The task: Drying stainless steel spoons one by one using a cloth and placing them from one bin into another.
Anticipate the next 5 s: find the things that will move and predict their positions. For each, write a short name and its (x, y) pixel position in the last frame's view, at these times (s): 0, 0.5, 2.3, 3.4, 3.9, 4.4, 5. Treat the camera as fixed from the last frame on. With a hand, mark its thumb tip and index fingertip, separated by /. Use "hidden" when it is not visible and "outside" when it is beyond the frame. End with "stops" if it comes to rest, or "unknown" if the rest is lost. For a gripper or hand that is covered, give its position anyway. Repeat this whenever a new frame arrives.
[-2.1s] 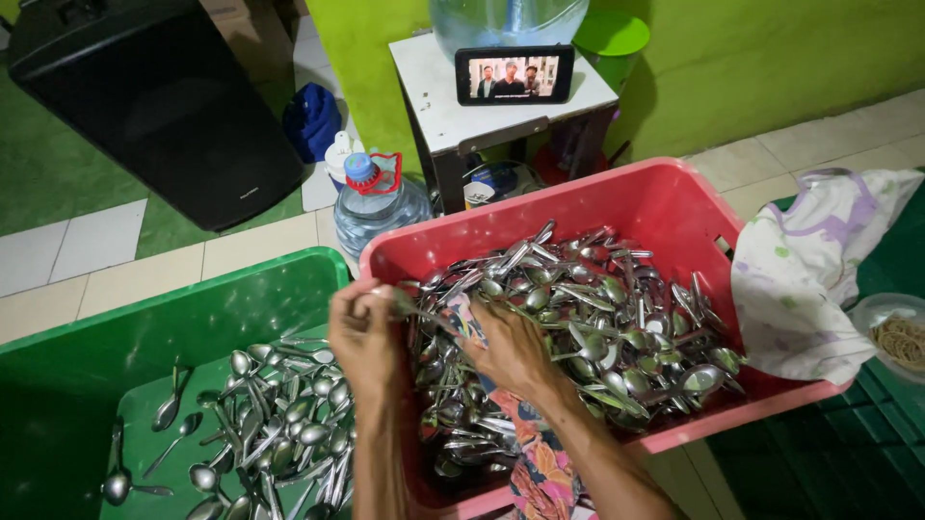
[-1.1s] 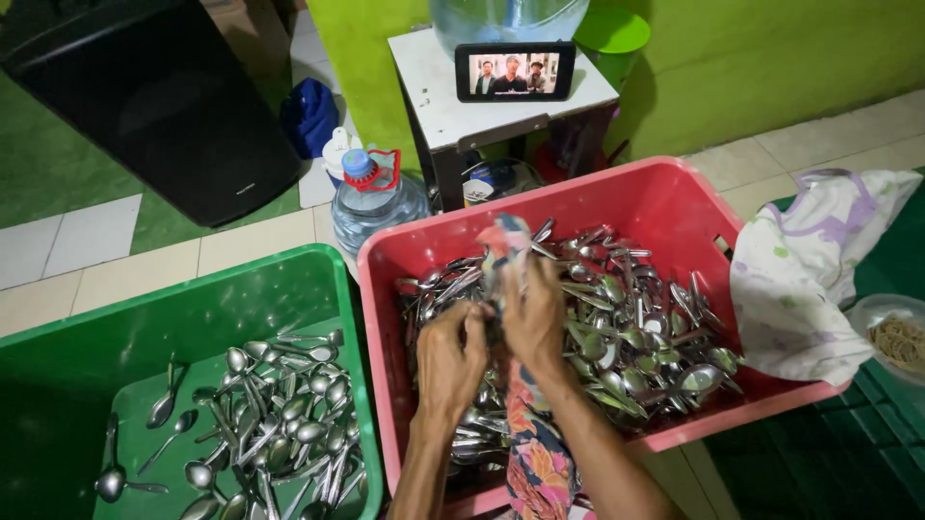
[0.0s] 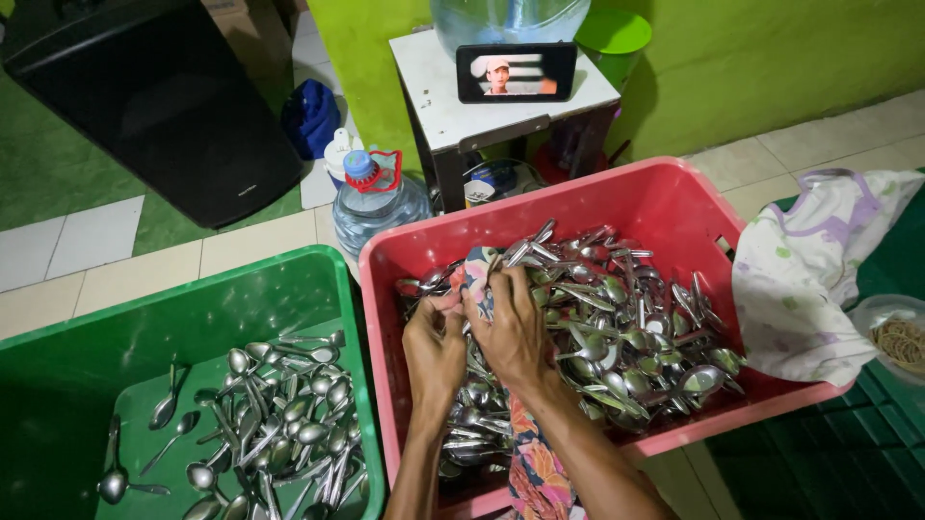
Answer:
floral cloth: (529, 433) (508, 393) (492, 389) (504, 400) (575, 351) stops
left hand: (457, 309)/(462, 298) (467, 306)/(468, 297) (456, 477)/(418, 461) unknown
right hand: (466, 293)/(486, 287) (456, 295)/(466, 289) (453, 340)/(480, 346) (459, 342)/(475, 311) (607, 251)/(603, 254) (649, 234)/(634, 233) (618, 241)/(618, 265)

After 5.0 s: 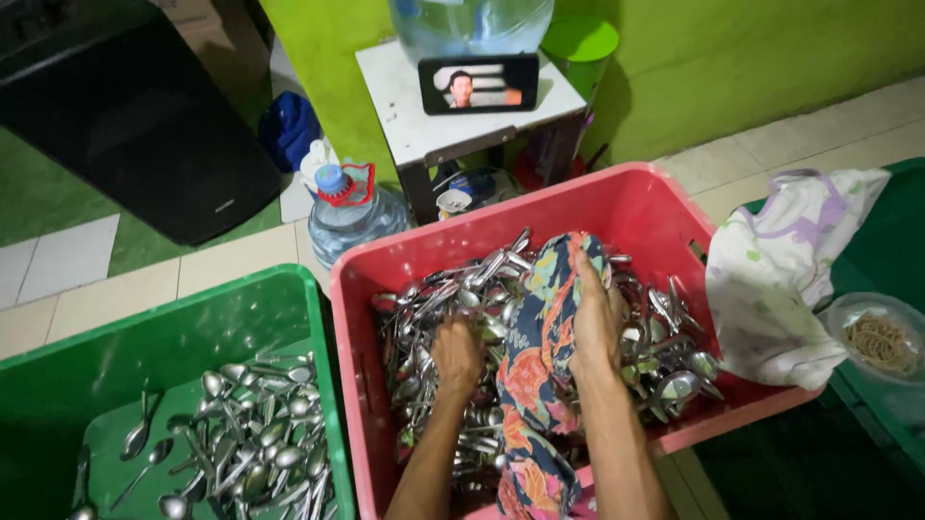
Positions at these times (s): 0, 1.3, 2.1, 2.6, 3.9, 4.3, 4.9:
floral cloth: (542, 368) (509, 435) (503, 406) (490, 418) (498, 446) (488, 404) (494, 425)
stainless steel spoon: hidden (434, 301) (528, 257) (467, 269) (435, 305) (428, 298) (443, 301)
left hand: (480, 347)/(464, 325) (403, 326)/(413, 318) (495, 343)/(503, 367) (431, 303)/(420, 287) (424, 329)/(442, 319) (414, 317)/(421, 307) (429, 320)/(435, 321)
right hand: (581, 256)/(585, 277) (486, 291)/(489, 282) (505, 269)/(502, 290) (443, 298)/(458, 326) (460, 298)/(465, 286) (480, 282)/(479, 276) (470, 291)/(469, 285)

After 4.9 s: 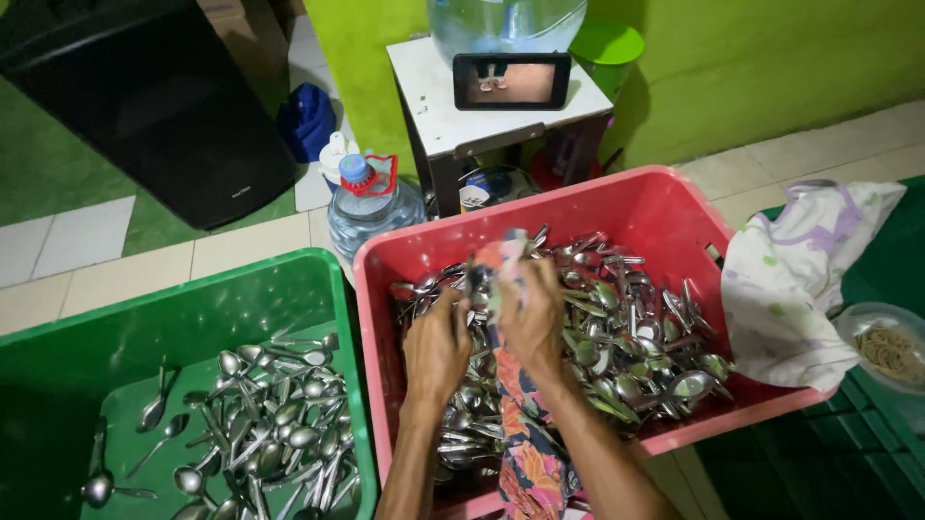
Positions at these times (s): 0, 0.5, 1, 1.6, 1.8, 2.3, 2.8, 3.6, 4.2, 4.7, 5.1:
floral cloth: (523, 412) (524, 391) (519, 389) (526, 423) (529, 393) (539, 399) (509, 376) (529, 393) (513, 417) (509, 430) (498, 386)
stainless steel spoon: (477, 289) (502, 292) (485, 288) (485, 294) (492, 286) (472, 287) (493, 290) (466, 281) (445, 273) (450, 279) (411, 301)
left hand: (464, 306)/(469, 307) (486, 311)/(496, 319) (471, 295)/(473, 299) (478, 305)/(494, 290) (472, 302)/(485, 308) (451, 297)/(465, 286) (466, 306)/(463, 305) (501, 317)/(509, 327) (441, 294)/(438, 261) (445, 288)/(471, 275) (391, 280)/(412, 277)
right hand: (504, 280)/(503, 274) (552, 265)/(542, 259) (507, 277)/(528, 263) (511, 280)/(523, 265) (539, 264)/(550, 264) (524, 281)/(533, 274) (551, 245)/(505, 261) (537, 267)/(529, 279) (451, 286)/(445, 305) (453, 315)/(465, 340) (487, 302)/(490, 325)

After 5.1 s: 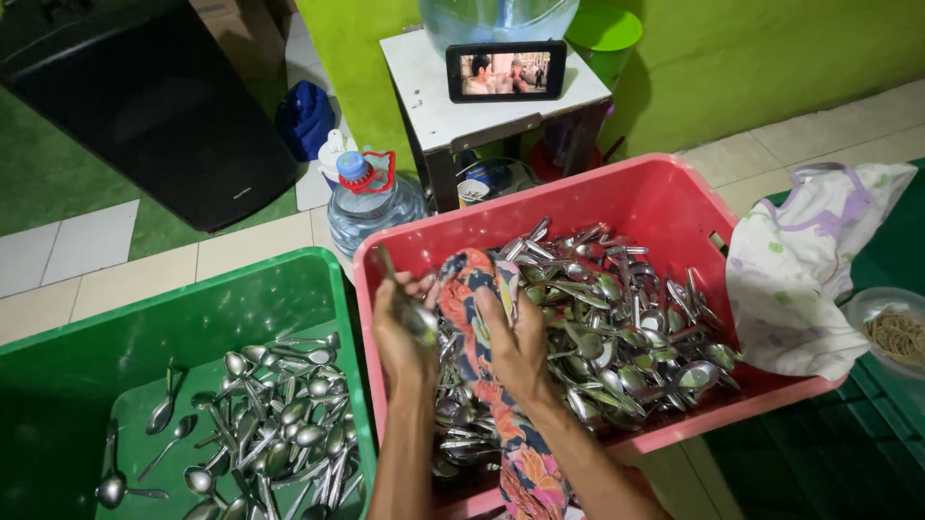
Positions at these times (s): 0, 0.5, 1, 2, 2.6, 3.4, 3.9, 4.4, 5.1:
floral cloth: (494, 383) (514, 438) (509, 418) (517, 415) (500, 429) (526, 389) (516, 377) (513, 425) (504, 432)
stainless steel spoon: (405, 300) (425, 281) (408, 289) (463, 317) (430, 281) (488, 274) (486, 273) (440, 274) (413, 318)
left hand: (383, 281)/(404, 276) (417, 287)/(437, 270) (410, 283)/(410, 268) (488, 319)/(485, 296) (406, 274)/(438, 265) (480, 309)/(484, 300) (465, 290)/(482, 279) (443, 290)/(464, 278) (368, 289)/(393, 298)
right hand: (480, 298)/(484, 322) (445, 333)/(451, 320) (492, 294)/(491, 300) (484, 292)/(495, 277) (442, 335)/(433, 321) (527, 270)/(531, 264) (555, 263)/(548, 268) (444, 292)/(457, 327) (451, 312)/(445, 329)

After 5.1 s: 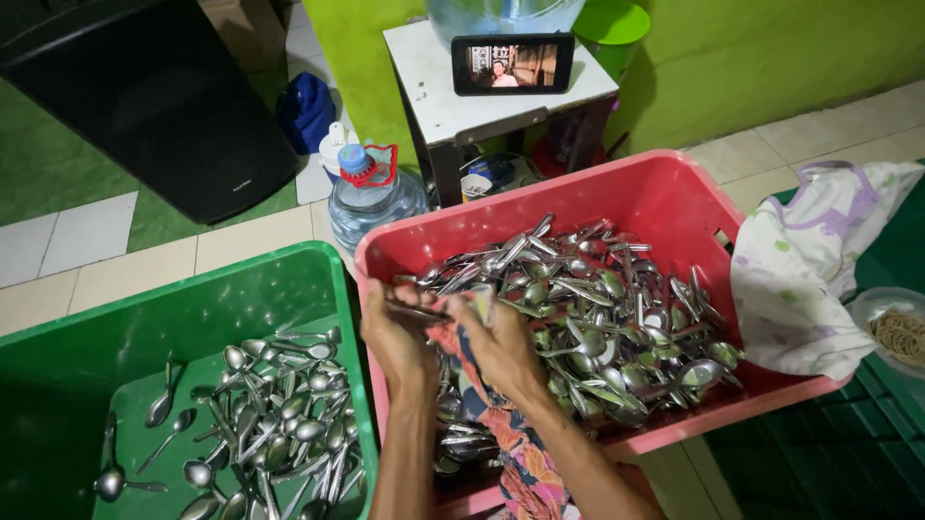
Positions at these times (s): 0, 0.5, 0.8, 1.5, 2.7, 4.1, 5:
floral cloth: (506, 426) (505, 424) (510, 417) (524, 406) (558, 360) (538, 373) (535, 398)
stainless steel spoon: (416, 311) (427, 279) (442, 277) hidden hidden hidden hidden
left hand: (371, 281)/(396, 291) (422, 277)/(441, 275) (440, 280)/(453, 269) (461, 307)/(465, 303) (463, 325)/(460, 307) (499, 316)/(510, 326) (491, 305)/(505, 328)
right hand: (454, 305)/(448, 323) (444, 307)/(435, 316) (452, 304)/(445, 306) (504, 262)/(502, 265) (630, 244)/(619, 266) (541, 266)/(546, 267) (537, 257)/(565, 233)

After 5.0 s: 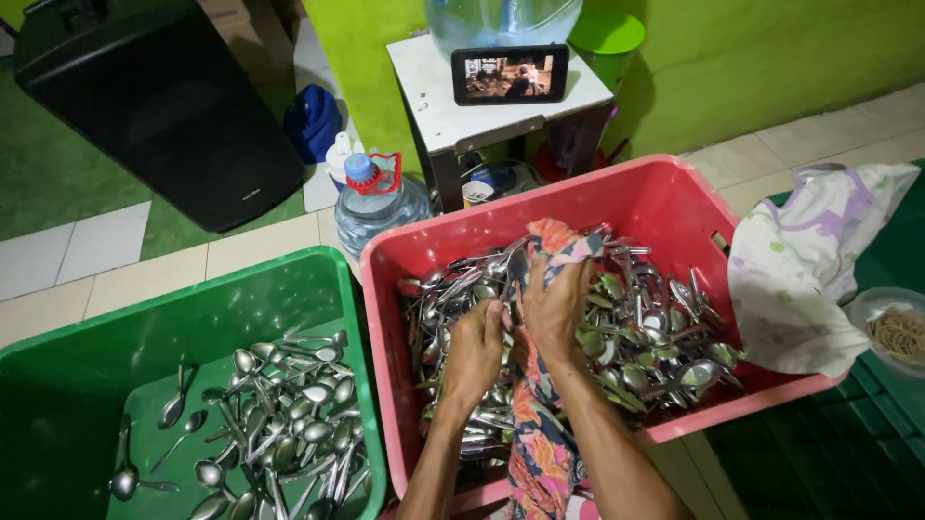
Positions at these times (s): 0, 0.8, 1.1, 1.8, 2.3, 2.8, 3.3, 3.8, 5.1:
floral cloth: (538, 397) (542, 391) (532, 404) (546, 409) (548, 391) (533, 412) (569, 376) (523, 402) (532, 356)
stainless steel spoon: (506, 286) (476, 261) (500, 291) (499, 290) (498, 286) (575, 209) (664, 195) (509, 228) (473, 254)
left hand: (495, 305)/(509, 328) (464, 297)/(480, 302) (494, 307)/(507, 324) (499, 310)/(506, 321) (470, 315)/(489, 328) (529, 289)/(510, 312) (541, 317)/(571, 363) (485, 296)/(486, 301) (432, 294)/(454, 295)
right hand: (541, 258)/(568, 236) (542, 258)/(542, 243) (518, 268)/(518, 259) (509, 264)/(513, 259) (522, 285)/(528, 265) (536, 255)/(534, 262) (607, 229)/(597, 241) (494, 278)/(494, 272) (588, 266)/(573, 265)

